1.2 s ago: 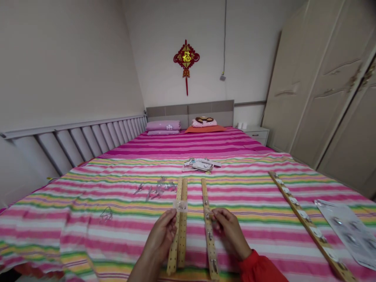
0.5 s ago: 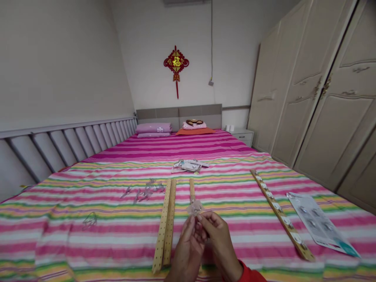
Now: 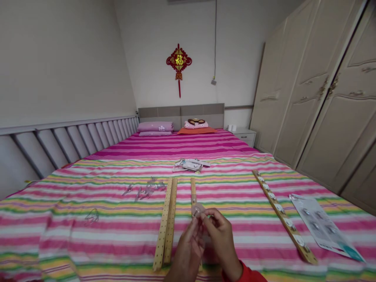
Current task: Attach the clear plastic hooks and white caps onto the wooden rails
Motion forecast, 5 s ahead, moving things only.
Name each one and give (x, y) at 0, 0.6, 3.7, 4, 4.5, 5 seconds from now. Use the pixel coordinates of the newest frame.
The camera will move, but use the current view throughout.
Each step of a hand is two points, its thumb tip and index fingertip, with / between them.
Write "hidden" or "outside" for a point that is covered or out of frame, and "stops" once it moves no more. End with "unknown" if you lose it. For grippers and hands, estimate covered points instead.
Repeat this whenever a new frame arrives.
clear plastic hook: (198, 211) (198, 216) (194, 190) stops
left hand: (195, 217)/(199, 215) (194, 216)/(194, 215) (173, 189)/(173, 189) (130, 195)/(128, 196) (125, 195)/(121, 196) (124, 197)/(123, 197)
right hand: (201, 214)/(203, 216) (202, 212)/(205, 219) (202, 190)/(204, 195) (204, 201)/(205, 205) stops

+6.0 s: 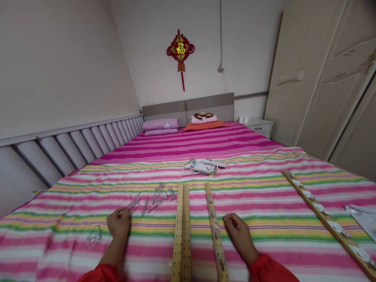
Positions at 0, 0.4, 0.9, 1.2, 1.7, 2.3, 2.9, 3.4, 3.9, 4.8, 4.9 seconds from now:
clear plastic hook: (135, 202) (138, 213) (149, 224) (158, 234) (169, 231) (193, 230) (204, 236) (208, 237) (210, 237) (216, 225) (215, 220)
clear plastic hook: hidden hidden hidden (149, 233) (151, 245) (141, 224) (153, 225) stops
left hand: (129, 208)/(127, 210) (129, 217)/(128, 218) (138, 230)/(138, 230) (141, 235)/(141, 237) (143, 243)/(143, 244) (137, 228)/(140, 227) (148, 236)/(150, 232) (147, 230)/(148, 231) (168, 228)/(170, 226) (211, 222)/(209, 223) (210, 216)/(208, 218)
right hand: (224, 217)/(226, 224) (225, 218)/(227, 223) (189, 220)/(189, 218) (168, 223)/(167, 216) (177, 220)/(179, 224) (197, 218)/(201, 225) (209, 227)/(213, 234) (213, 229)/(215, 234) (215, 228)/(216, 236) (220, 217)/(223, 223) (218, 213)/(221, 218)

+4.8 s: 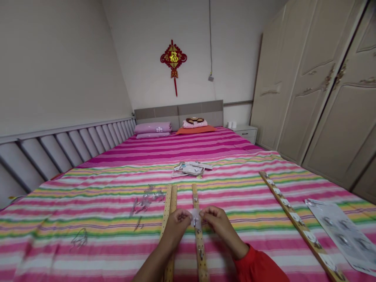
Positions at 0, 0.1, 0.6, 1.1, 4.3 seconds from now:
clear plastic hook: (196, 218) (195, 214) (194, 189) (194, 187) (196, 194)
left hand: (193, 217)/(191, 218) (192, 211)/(191, 214) (192, 187)/(190, 191) (192, 183)/(191, 189) (190, 281)/(190, 267)
right hand: (200, 211)/(203, 217) (199, 208)/(202, 213) (197, 184)/(200, 188) (197, 183)/(199, 186) (214, 229)/(217, 239)

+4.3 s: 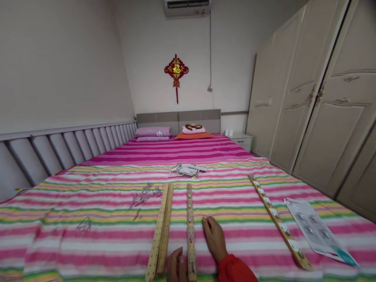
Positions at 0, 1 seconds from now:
left hand: (181, 257)/(181, 250) (183, 269)/(185, 260)
right hand: (204, 218)/(205, 227) outside/(188, 272)

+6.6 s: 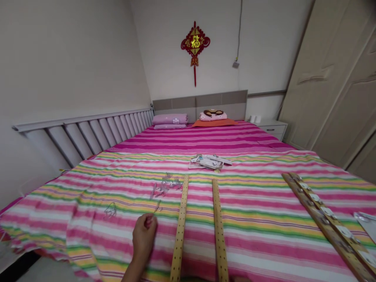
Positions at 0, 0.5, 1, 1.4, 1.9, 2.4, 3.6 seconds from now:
clear plastic hook: (157, 208) (158, 206) (169, 210) (208, 236) (227, 254) (232, 261) (227, 281)
left hand: (156, 217)/(153, 216) (156, 210)/(155, 211) (166, 216)/(164, 217) (203, 237)/(199, 240) (225, 264)/(225, 264) (213, 257)/(210, 247) (223, 271)/(218, 273)

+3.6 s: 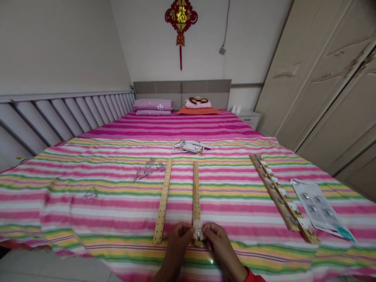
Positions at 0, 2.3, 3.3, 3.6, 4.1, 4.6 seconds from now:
clear plastic hook: hidden (142, 174) (186, 191) (193, 197) (198, 206) (200, 214)
left hand: (196, 227)/(193, 230) (140, 176)/(141, 177) (182, 190)/(182, 190) (189, 195)/(187, 189) (194, 207)/(203, 188) (196, 207)/(203, 186)
right hand: (201, 226)/(204, 234) (205, 202)/(207, 211) (199, 195)/(196, 195) (201, 202)/(199, 203) (202, 209)/(196, 203) (204, 210)/(197, 209)

